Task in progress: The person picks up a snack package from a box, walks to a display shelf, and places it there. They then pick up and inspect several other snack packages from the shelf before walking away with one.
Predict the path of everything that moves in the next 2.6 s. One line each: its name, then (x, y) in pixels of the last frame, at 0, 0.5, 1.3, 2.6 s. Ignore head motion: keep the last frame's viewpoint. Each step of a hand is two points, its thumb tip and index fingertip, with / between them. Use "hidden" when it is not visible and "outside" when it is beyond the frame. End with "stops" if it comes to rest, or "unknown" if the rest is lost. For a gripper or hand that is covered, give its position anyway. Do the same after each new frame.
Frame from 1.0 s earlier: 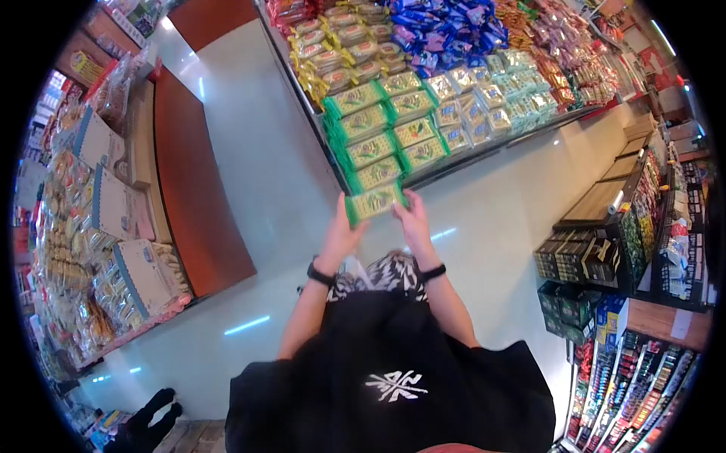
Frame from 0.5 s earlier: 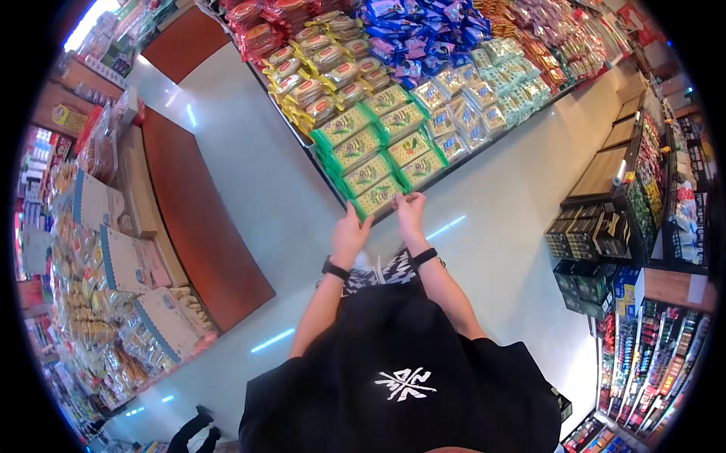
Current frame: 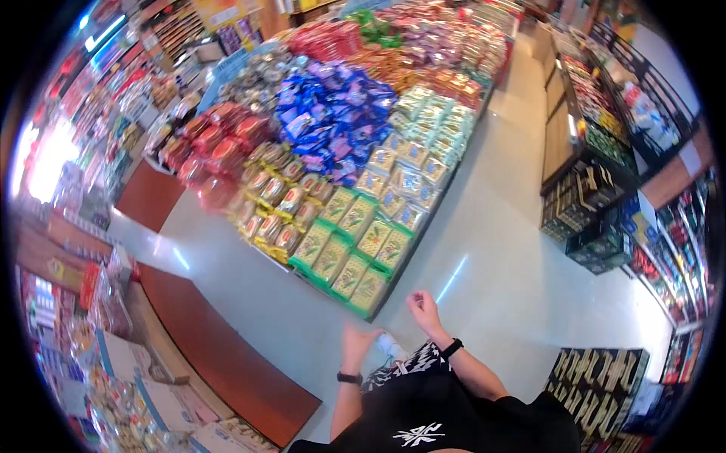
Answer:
left hand: (380, 330)/(348, 318) (454, 370)/(456, 359) outside outside
right hand: (408, 298)/(413, 292) (459, 371)/(456, 366) outside outside

